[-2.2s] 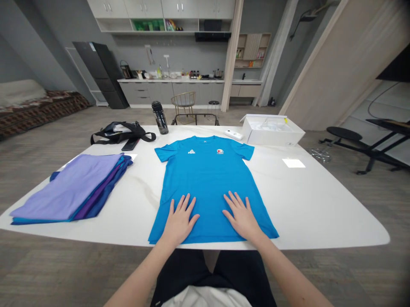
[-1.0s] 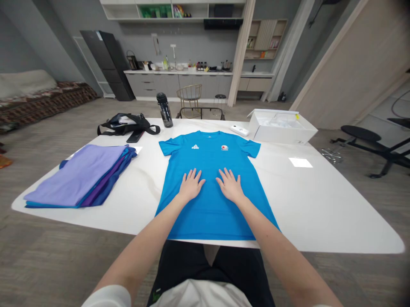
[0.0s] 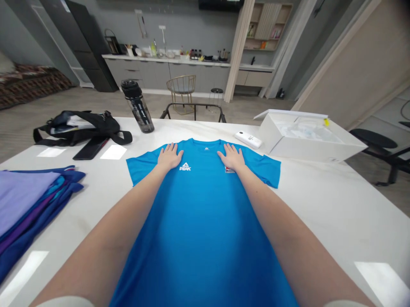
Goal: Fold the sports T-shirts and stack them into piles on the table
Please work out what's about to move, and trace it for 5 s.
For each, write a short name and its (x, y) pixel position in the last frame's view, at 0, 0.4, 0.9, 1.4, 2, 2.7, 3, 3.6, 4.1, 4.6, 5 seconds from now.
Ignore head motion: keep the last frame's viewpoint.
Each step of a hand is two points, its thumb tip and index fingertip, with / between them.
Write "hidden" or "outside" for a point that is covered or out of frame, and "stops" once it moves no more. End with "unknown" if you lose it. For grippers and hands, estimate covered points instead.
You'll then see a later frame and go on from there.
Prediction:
bright blue sports T-shirt: (204, 210) (204, 210) (204, 210) (204, 210) (204, 210) (210, 215) (210, 215) (210, 210) (208, 212) (208, 215) (209, 218)
left hand: (183, 151)/(177, 144) (163, 154)/(165, 148) (157, 158)/(156, 151) (179, 187)/(182, 175) outside/(207, 276) outside outside outside outside outside outside
right hand: (218, 151)/(224, 145) (245, 153)/(249, 153) (263, 162)/(274, 159) (231, 184)/(235, 172) outside/(206, 295) outside outside outside outside outside outside

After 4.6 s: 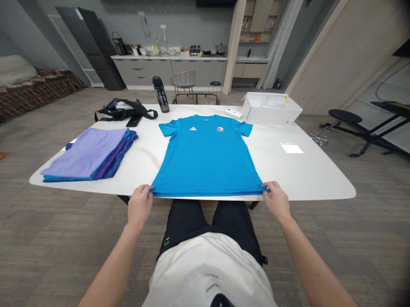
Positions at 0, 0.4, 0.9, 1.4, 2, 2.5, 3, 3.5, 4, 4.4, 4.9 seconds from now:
left hand: (151, 191)/(155, 188) (172, 179)/(176, 177) (190, 174)/(192, 162) (200, 132)/(198, 128) (174, 124)/(170, 123) (182, 124)/(179, 121) (192, 121)/(190, 117) (242, 131)/(243, 129) (257, 129)/(249, 121) (238, 113)/(239, 114) (219, 107)/(220, 107)
right hand: (266, 191)/(261, 187) (250, 180)/(246, 178) (241, 174)/(246, 164) (218, 131)/(220, 128) (242, 125)/(251, 126) (229, 123)/(233, 121) (241, 120)/(243, 120) (247, 125)/(253, 125) (246, 120)/(249, 120) (242, 111)/(240, 110) (225, 117)/(222, 116)

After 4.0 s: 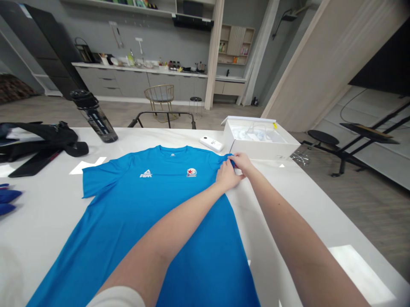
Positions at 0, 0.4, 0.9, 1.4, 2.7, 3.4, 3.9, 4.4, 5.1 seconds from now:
bright blue sports T-shirt: (163, 215) (166, 216) (162, 211) (161, 216) (159, 240) (134, 264) (126, 272) (138, 265) (140, 257)
left hand: (244, 175)/(232, 161) (214, 152)/(217, 153) (183, 144)/(187, 143) (165, 153)/(166, 156) (177, 191)/(187, 184) (185, 236)/(193, 223) (180, 185)/(176, 176) unknown
right hand: (227, 158)/(232, 160) (221, 147)/(218, 144) (196, 155)/(192, 152) (193, 148)/(193, 145) (188, 206)/(191, 201) outside/(204, 293) outside outside outside

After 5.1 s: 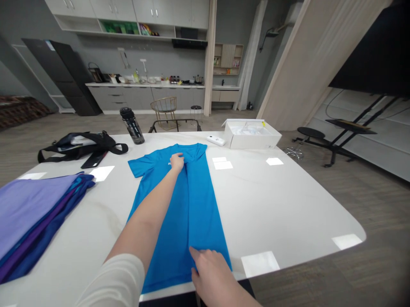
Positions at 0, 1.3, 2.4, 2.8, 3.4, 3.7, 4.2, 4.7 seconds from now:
bright blue sports T-shirt: (178, 209) (170, 208) (168, 190) (170, 190) (179, 191) (180, 190) (188, 192) (187, 190)
left hand: (183, 159)/(182, 155) (201, 199)/(199, 188) (141, 151)/(140, 147) (154, 161)/(148, 147) (161, 161)/(161, 161) (169, 158)/(167, 158) (179, 165)/(181, 162) (172, 151)/(169, 150)
right hand: (197, 268)/(188, 256) (198, 254)/(196, 239) (139, 150)/(140, 155) (153, 147)/(152, 149) (163, 149)/(164, 151) (170, 142)/(169, 144) (187, 147)/(187, 149) (189, 145)/(188, 146)

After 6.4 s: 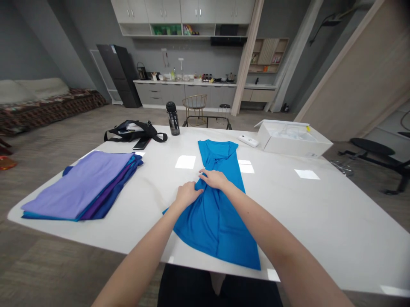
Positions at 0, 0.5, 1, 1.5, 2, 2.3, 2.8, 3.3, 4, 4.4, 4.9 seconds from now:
bright blue sports T-shirt: (218, 199) (219, 199) (222, 198) (223, 197) (224, 198) (225, 199) (225, 196) (225, 196) (225, 198) (226, 206) (226, 191)
left hand: (201, 190)/(196, 190) (188, 222)/(186, 224) (215, 244)/(222, 229) (212, 248)/(214, 228) (196, 254)/(208, 246) (195, 261)/(206, 254) (220, 243)/(222, 225) (221, 252)/(225, 232) (227, 283)/(231, 245) (212, 280)/(227, 267) (214, 225)/(213, 225)
right hand: (199, 175)/(201, 174) (205, 190)/(207, 184) (214, 209)/(211, 195) (217, 236)/(218, 225) (228, 246)/(227, 248) (228, 254)/(227, 258) (223, 241)/(219, 226) (230, 251)/(223, 231) (231, 279)/(223, 249) (243, 285)/(224, 266) (251, 233)/(240, 233)

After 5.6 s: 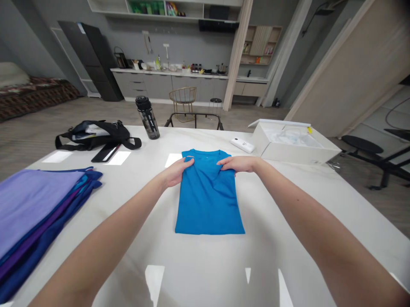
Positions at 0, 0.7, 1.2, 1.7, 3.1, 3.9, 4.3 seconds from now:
bright blue sports T-shirt: (209, 194) (207, 177) (207, 178) (207, 178) (207, 178) (207, 178) (206, 181)
left hand: (196, 159)/(200, 160) (194, 146)/(192, 147) (204, 157)/(203, 151) (207, 164)/(205, 158) (201, 212)/(197, 195) (190, 186)/(190, 175) (193, 155)/(186, 148)
right hand: (220, 170)/(215, 170) (215, 148)/(212, 148) (209, 156)/(211, 151) (210, 163)/(212, 157) (223, 212)/(226, 197) (226, 185)/(228, 179) (220, 157)/(229, 153)

